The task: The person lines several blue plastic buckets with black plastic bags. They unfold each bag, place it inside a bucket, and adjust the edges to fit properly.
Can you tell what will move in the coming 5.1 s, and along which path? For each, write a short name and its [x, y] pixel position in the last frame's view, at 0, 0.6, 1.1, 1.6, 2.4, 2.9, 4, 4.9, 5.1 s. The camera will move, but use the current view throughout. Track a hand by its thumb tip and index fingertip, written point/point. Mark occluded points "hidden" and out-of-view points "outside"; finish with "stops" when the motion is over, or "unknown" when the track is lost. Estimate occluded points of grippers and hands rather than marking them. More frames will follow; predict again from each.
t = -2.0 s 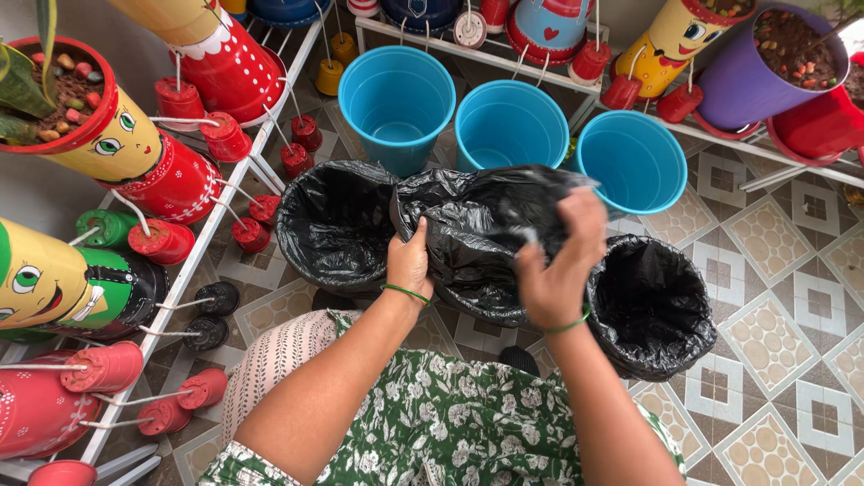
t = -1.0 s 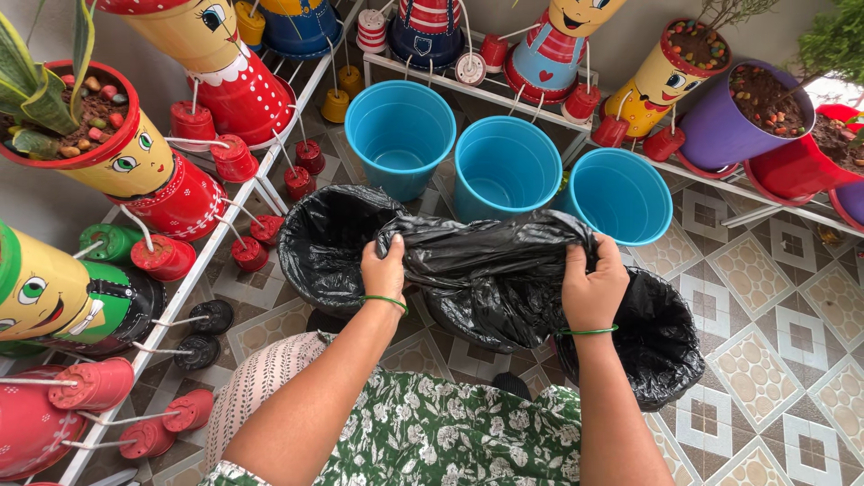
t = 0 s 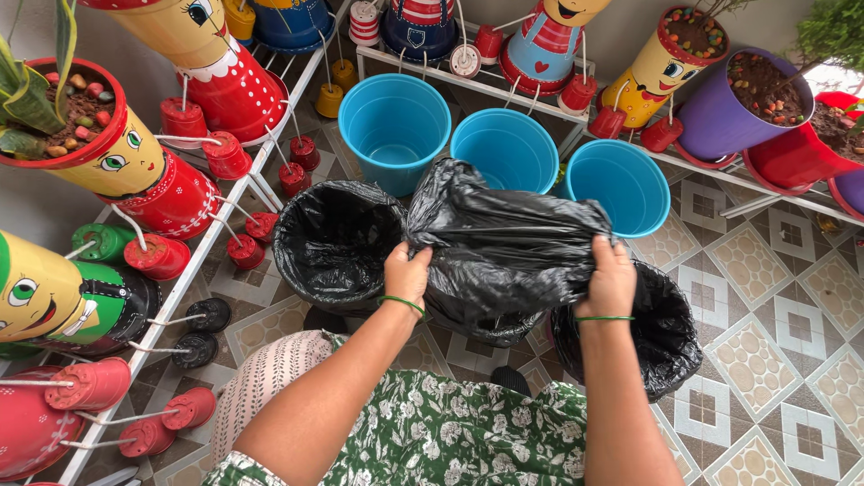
black plastic bag: [499, 250] [492, 245] [479, 277] [490, 298] [486, 275] [462, 256] [471, 261] [503, 269] [489, 253]
left hand: [431, 248]/[429, 238] [458, 247]/[464, 235] [438, 237]/[440, 229] [453, 233]/[468, 257] [447, 229]/[448, 234] [426, 216]/[434, 226] [441, 229]/[443, 216] [435, 220]/[411, 209] [508, 267]/[492, 236]
right hand: [599, 236]/[594, 229] [495, 262]/[516, 225] [532, 244]/[535, 247] [551, 241]/[548, 237] [555, 249]/[560, 248] [488, 298]/[519, 235] [526, 261]/[530, 247] [584, 244]/[589, 239] [537, 248]/[540, 235]

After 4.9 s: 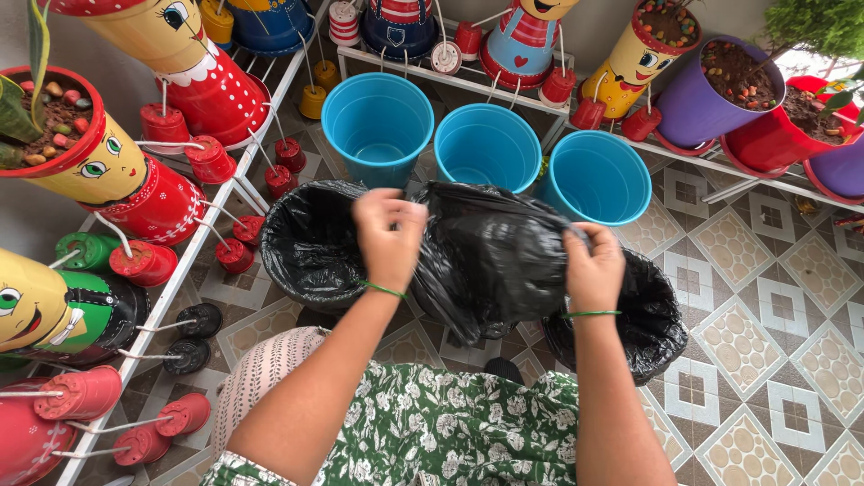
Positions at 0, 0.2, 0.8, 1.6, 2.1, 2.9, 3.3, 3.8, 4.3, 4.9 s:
black plastic bag: [489, 259] [474, 243] [482, 255] [470, 301] [474, 304] [492, 251] [516, 232] [529, 235] [552, 248] [580, 249]
left hand: [419, 213]/[395, 203] [492, 256]/[476, 226] [460, 228]/[459, 235] [422, 198]/[424, 199] [468, 235]/[468, 220] [440, 219]/[422, 214] [401, 238]/[387, 248] [421, 244]/[423, 243] [408, 225]/[379, 218] [440, 255]/[448, 250]
right hand: [567, 230]/[571, 225] [520, 236]/[523, 223] [538, 237]/[551, 214] [539, 244]/[542, 243] [537, 232]/[536, 229] [529, 246]/[534, 228] [570, 226]/[581, 223] [586, 237]/[601, 222] [639, 243]/[641, 228] [646, 242]/[638, 223]

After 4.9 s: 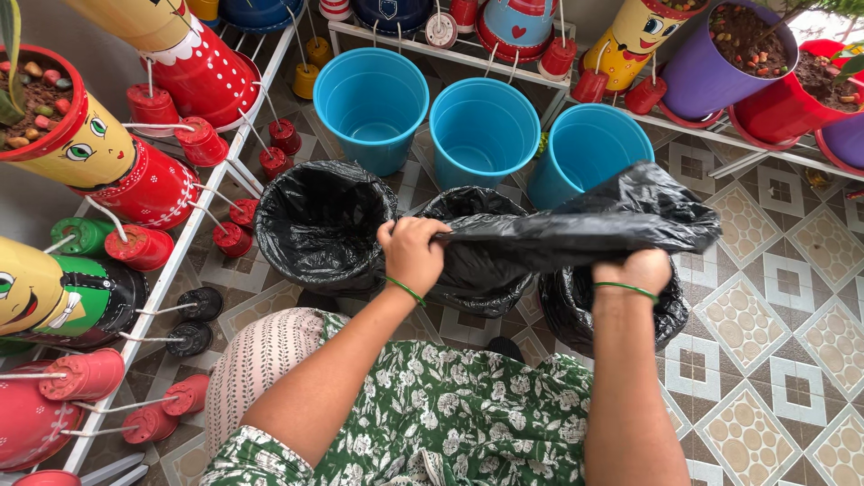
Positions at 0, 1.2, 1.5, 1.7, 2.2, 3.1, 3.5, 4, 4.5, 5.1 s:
black plastic bag: [581, 229] [460, 233] [454, 230] [452, 227] [439, 225] [472, 272] [459, 292] [482, 246] [434, 247] [443, 247]
left hand: [438, 238]/[446, 233] [445, 214]/[451, 189] [404, 193]/[404, 165] [394, 186]/[396, 162] [379, 184]/[386, 159] [412, 198]/[419, 189] [453, 213]/[458, 198] [457, 217]/[447, 193] [472, 208]/[471, 204] [474, 216]/[479, 208]
right hand: [649, 222]/[641, 202] [496, 251]/[508, 226] [537, 244]/[544, 234] [540, 241]/[551, 226] [511, 252]/[539, 201] [593, 242]/[561, 188] [482, 247]/[501, 204] [560, 196]/[562, 194] [524, 214]/[525, 210] [494, 227]/[494, 215]

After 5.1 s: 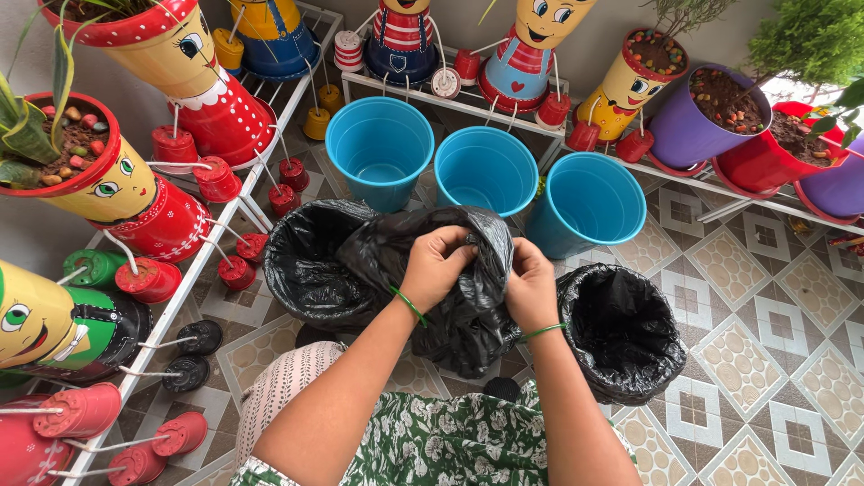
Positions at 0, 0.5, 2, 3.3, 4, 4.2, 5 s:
black plastic bag: [445, 277] [482, 291] [461, 282] [488, 245] [492, 218] [501, 225] [482, 264]
left hand: [475, 248]/[479, 240] [448, 217]/[445, 220] [419, 205]/[428, 210] [452, 226]/[459, 228] [454, 243]/[460, 240] [431, 233]/[433, 226] [451, 251]/[453, 240]
right hand: [493, 259]/[494, 247] [560, 235]/[558, 244] [490, 266]/[501, 262] [523, 245]/[530, 229] [567, 238]/[571, 217] [591, 239]/[603, 221] [550, 240]/[557, 235]

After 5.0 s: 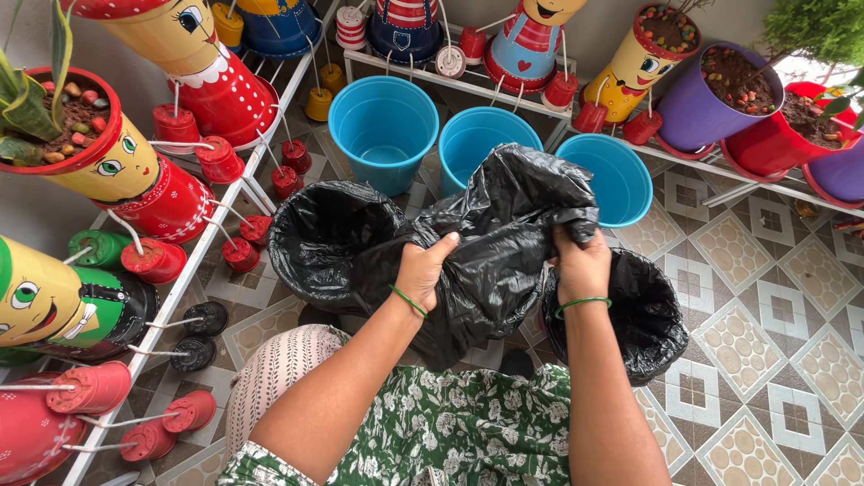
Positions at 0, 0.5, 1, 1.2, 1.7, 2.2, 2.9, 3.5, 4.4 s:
black plastic bag: [486, 250] [432, 247] [389, 230] [375, 218] [348, 200] [332, 139] [360, 127] [381, 130] [359, 162]
left hand: [455, 236]/[457, 225] [420, 223]/[425, 215] [388, 197]/[396, 190] [384, 191]/[389, 180] [354, 167]/[356, 155] [362, 104]/[364, 93] [360, 103]/[365, 107] [376, 125]/[372, 116] [373, 175]/[370, 173]
right hand: [555, 225]/[562, 220] [437, 300]/[473, 223] [446, 222]/[437, 199] [443, 198]/[432, 176] [451, 154]/[446, 145] [442, 102]/[427, 101] [439, 132]/[434, 108] [439, 162]/[453, 133] [425, 184]/[415, 151]

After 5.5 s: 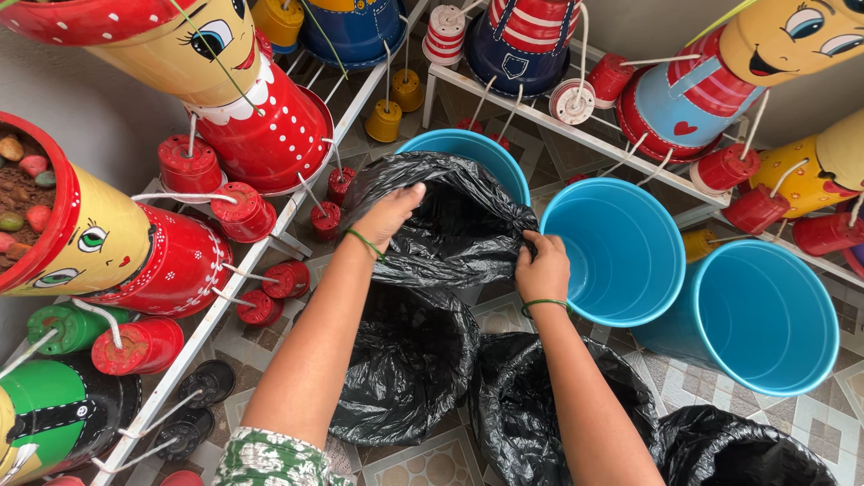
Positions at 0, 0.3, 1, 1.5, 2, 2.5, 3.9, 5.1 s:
black plastic bag: [439, 220] [428, 219] [433, 210] [445, 204] [452, 209] [452, 209] [451, 215] [447, 192]
left hand: [424, 186]/[424, 182] [442, 197]/[433, 177] [411, 215]/[413, 204] [424, 202]/[445, 180] [419, 197]/[426, 165] [405, 182]/[404, 152] [415, 170]/[411, 163] [365, 178]/[353, 170]
right hand: [522, 246]/[524, 234] [479, 243]/[482, 229] [505, 221]/[503, 188] [524, 209]/[518, 176] [509, 200]/[519, 162] [517, 196]/[514, 157] [508, 160]/[522, 185] [532, 197]/[534, 169]

